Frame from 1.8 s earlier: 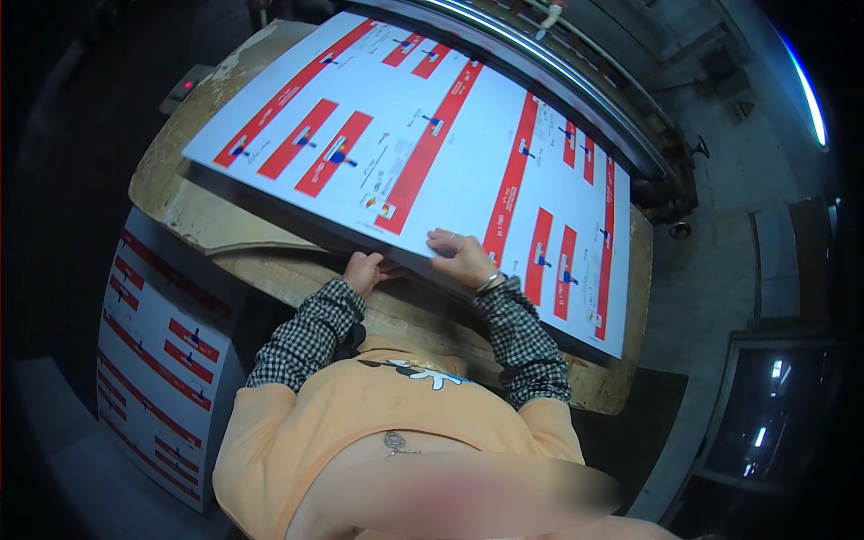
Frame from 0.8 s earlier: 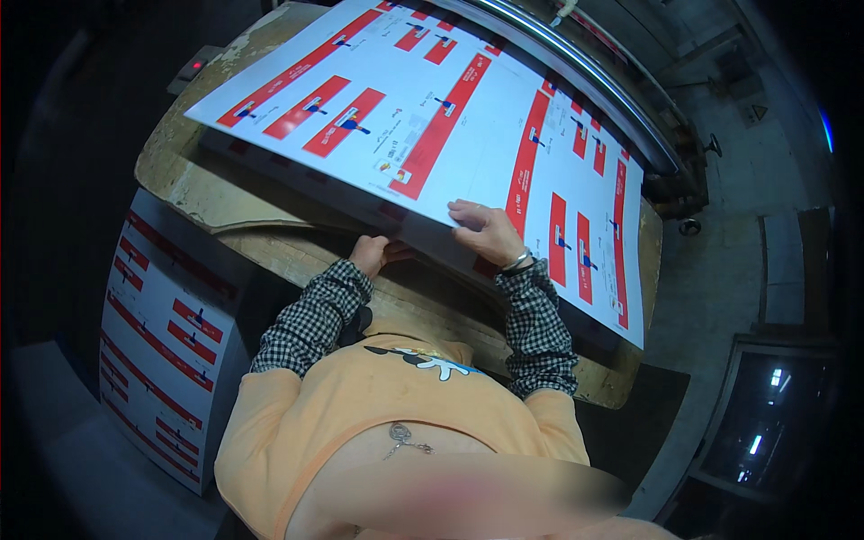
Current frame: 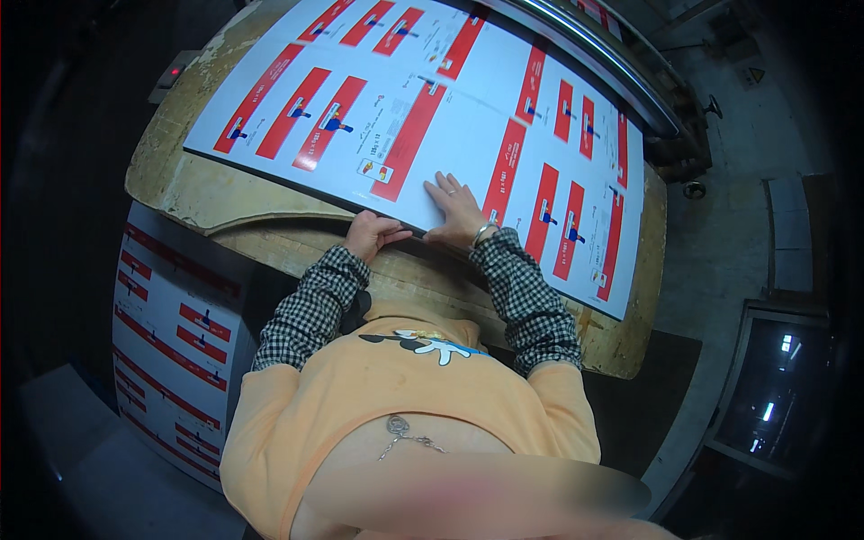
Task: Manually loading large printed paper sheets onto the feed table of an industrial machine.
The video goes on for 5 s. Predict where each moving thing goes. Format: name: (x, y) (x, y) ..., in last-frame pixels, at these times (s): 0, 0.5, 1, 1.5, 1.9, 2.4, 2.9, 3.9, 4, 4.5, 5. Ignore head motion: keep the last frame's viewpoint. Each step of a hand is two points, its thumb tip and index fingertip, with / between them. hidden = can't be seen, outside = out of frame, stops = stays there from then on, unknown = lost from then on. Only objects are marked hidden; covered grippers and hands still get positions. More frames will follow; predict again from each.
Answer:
red-and-white printed sheet: (466, 142) (466, 142) (496, 116) (495, 90) (510, 54) hidden hidden hidden hidden hidden hidden
red-and-white printed sheet: hidden hidden hidden hidden (467, 128) (477, 111) (483, 104) hidden hidden hidden hidden
red-and-white printed sheet: hidden hidden hidden hidden hidden hidden hidden (484, 96) (485, 99) (494, 71) hidden
left hand: (396, 219)/(402, 207) (388, 207)/(398, 202) (375, 215)/(388, 207) (382, 205)/(390, 209) (386, 214)/(392, 210) (387, 210)/(395, 203) (382, 215)/(396, 206) (382, 213)/(398, 204) (383, 214)/(398, 205) (392, 208)/(402, 206) (399, 209)/(406, 204)
right hand: (429, 235)/(429, 183) (420, 233)/(424, 185) (431, 210)/(429, 198) (427, 181)/(434, 168) (415, 232)/(413, 186) (419, 225)/(423, 197) (424, 217)/(424, 208) (438, 206)/(432, 191) (432, 216)/(427, 201) (425, 214)/(432, 173) (426, 236)/(425, 185)

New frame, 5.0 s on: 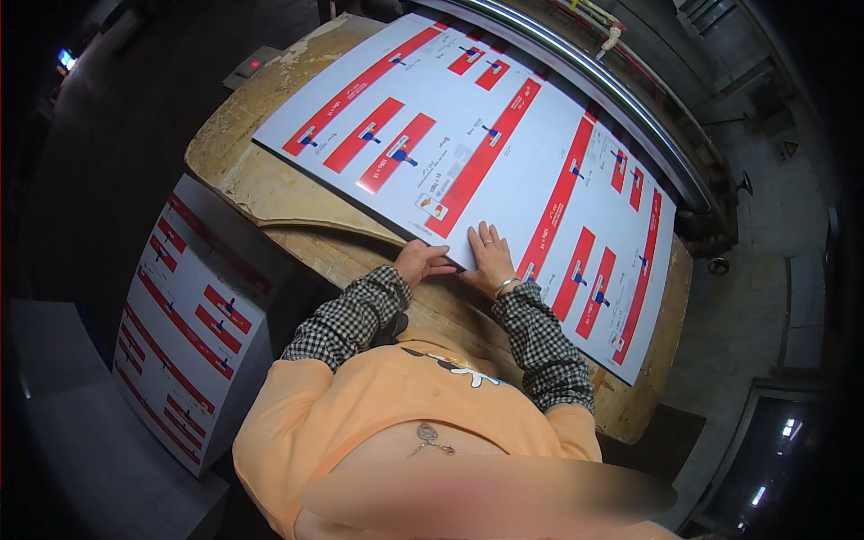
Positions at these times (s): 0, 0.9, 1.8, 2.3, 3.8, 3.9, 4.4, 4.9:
stack of red-and-white printed sheets: (524, 169) (524, 169) (534, 160) (553, 147) (532, 168) (548, 174) (551, 176) (474, 263)
left hand: (446, 246)/(452, 243) (436, 241)/(445, 242) (416, 220)/(424, 215) (271, 112)/(263, 116) (406, 238)/(413, 234) (435, 249)/(440, 255) (436, 245)/(440, 248) (440, 250)/(444, 246)
right hand: (464, 277)/(472, 230) (482, 238)/(487, 228) (628, 367)/(620, 376) (661, 351)/(662, 357) (640, 349)/(626, 364) (642, 361)/(629, 375) (639, 367)/(624, 382) (467, 271)/(490, 227)

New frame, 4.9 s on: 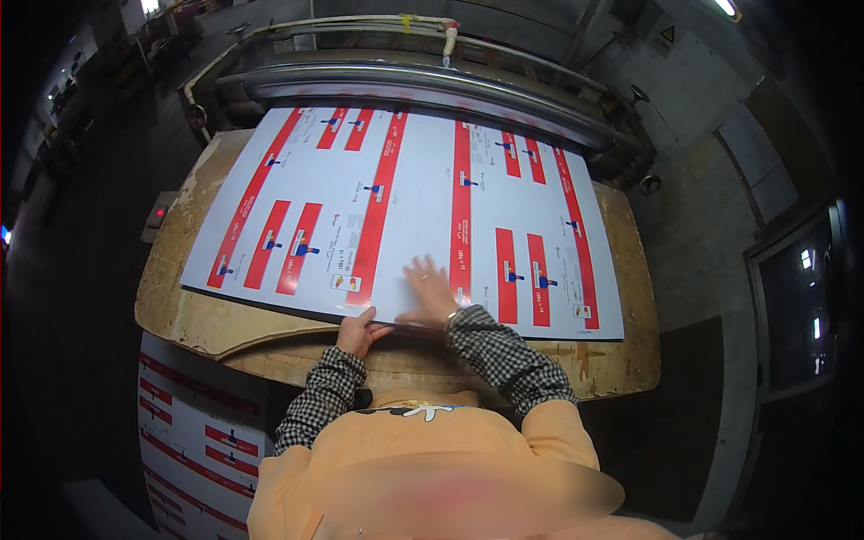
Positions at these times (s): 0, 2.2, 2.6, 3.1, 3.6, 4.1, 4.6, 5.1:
red-and-white printed sheet: hidden (422, 242) (421, 195) (424, 180) (434, 131) hidden hidden hidden
red-and-white printed sheet: hidden hidden hidden hidden (422, 211) (420, 199) (429, 151) hidden
red-and-white printed sheet: hidden hidden hidden hidden hidden hidden (421, 221) (417, 194)
right hand: (405, 315)/(407, 267) (394, 311)/(396, 280) (414, 290)/(405, 278) (410, 283)/(410, 266) (409, 304)/(402, 290) (410, 313)/(403, 299) (408, 324)/(398, 283) (412, 306)/(405, 291)

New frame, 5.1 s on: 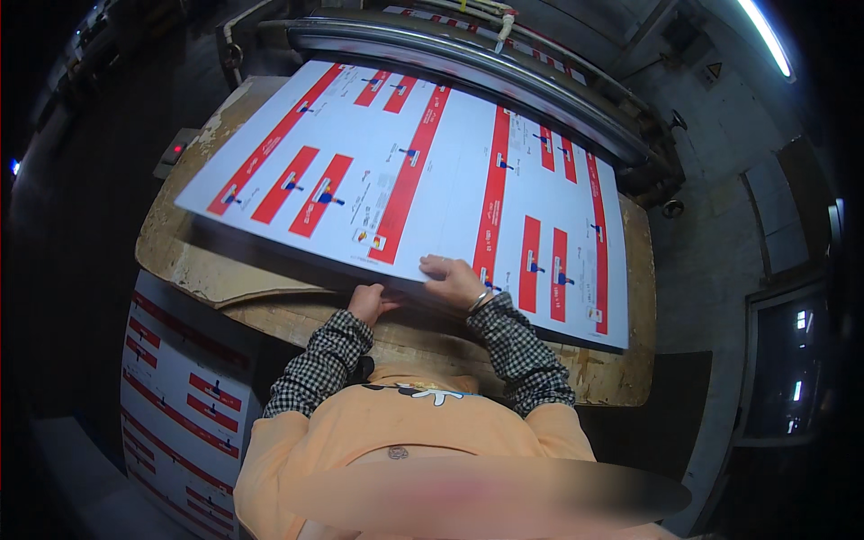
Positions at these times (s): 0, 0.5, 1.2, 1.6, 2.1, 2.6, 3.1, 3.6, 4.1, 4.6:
red-and-white printed sheet: (454, 169) (462, 143) hidden hidden hidden hidden hidden hidden hidden hidden
red-and-white printed sheet: hidden (441, 225) (461, 172) (467, 152) (479, 95) hidden hidden hidden hidden hidden
red-and-white printed sheet: hidden hidden hidden (429, 245) (455, 169) (457, 157) (471, 105) hidden hidden hidden
red-and-white printed sheet: hidden hidden hidden hidden hidden hidden (455, 179) (454, 166) (468, 125) hidden
red-and-white printed sheet: hidden hidden hidden hidden hidden hidden hidden hidden (451, 203) (458, 166)
right hand: (430, 281)/(425, 265) (415, 278)/(422, 240) (428, 288)/(424, 272) (422, 255)/(432, 234) (434, 263)/(428, 251) (430, 258)/(433, 244) (430, 289)/(428, 259) (430, 285)/(429, 273) (417, 294)/(412, 258) (422, 282)/(417, 269)

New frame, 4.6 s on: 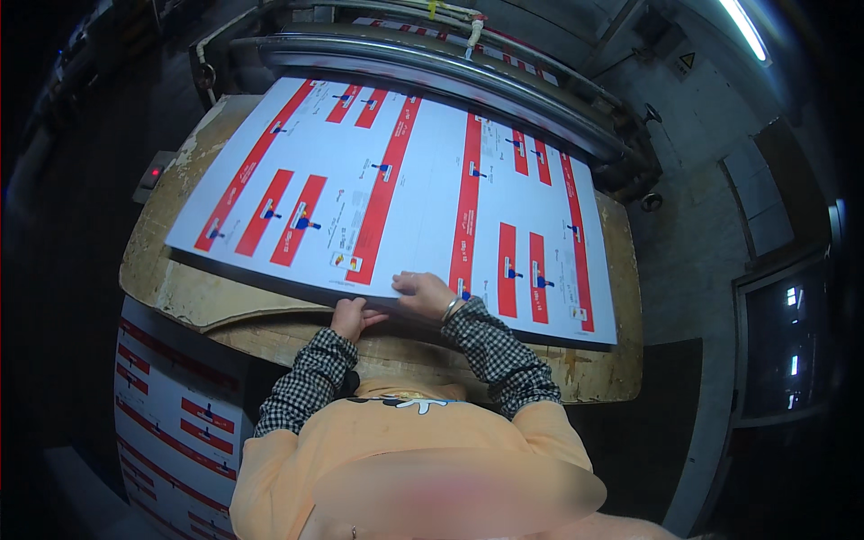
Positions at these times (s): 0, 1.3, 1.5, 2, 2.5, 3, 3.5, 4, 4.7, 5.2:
red-and-white printed sheet: hidden (429, 183) (434, 157) (445, 110) hidden hidden hidden hidden hidden hidden
red-and-white printed sheet: hidden hidden (398, 270) (398, 270) (426, 182) (429, 182) (441, 139) hidden hidden hidden
red-and-white printed sheet: hidden hidden hidden hidden hidden hidden (423, 220) (426, 175) (438, 138) hidden
red-and-white printed sheet: hidden hidden hidden hidden hidden hidden hidden hidden (424, 216) (427, 176)
right hand: (401, 295)/(395, 281) (398, 288)/(397, 275) (397, 261)/(406, 243) (402, 294)/(399, 257) (409, 287)/(404, 276) (406, 291)/(402, 277) (397, 306)/(395, 268) (409, 275)/(403, 271) (398, 310)/(391, 268) (407, 289)/(400, 275)

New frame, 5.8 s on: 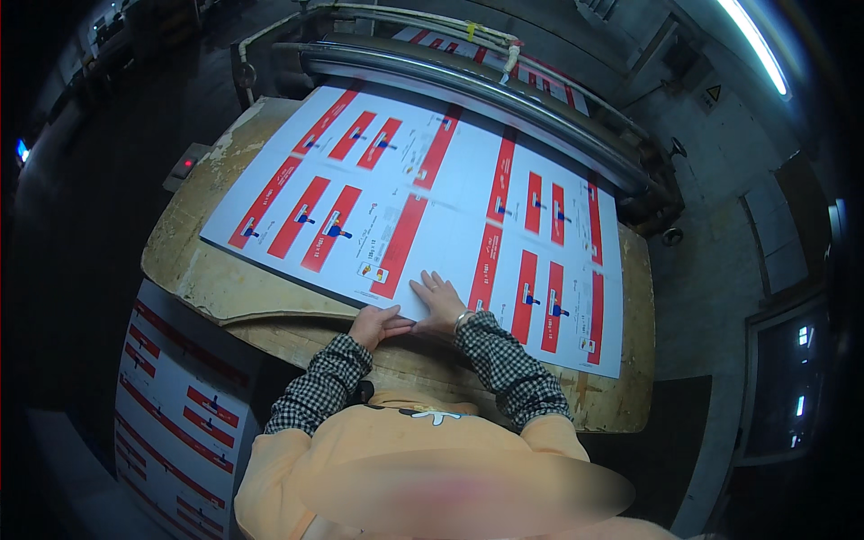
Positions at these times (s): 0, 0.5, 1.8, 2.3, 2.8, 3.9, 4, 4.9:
red-and-white printed sheet: (452, 236) (459, 196) hidden hidden hidden hidden hidden hidden
red-and-white printed sheet: hidden hidden (457, 198) (456, 198) (460, 167) hidden hidden hidden
red-and-white printed sheet: hidden hidden hidden hidden (440, 239) (461, 210) (461, 208) (473, 146)
right hand: (418, 319)/(416, 281) (428, 298)/(423, 286) (419, 318)/(414, 288) (431, 310)/(425, 299) (422, 322)/(425, 274) (436, 288)/(434, 287) (429, 298)/(430, 298) (431, 297)/(429, 286)

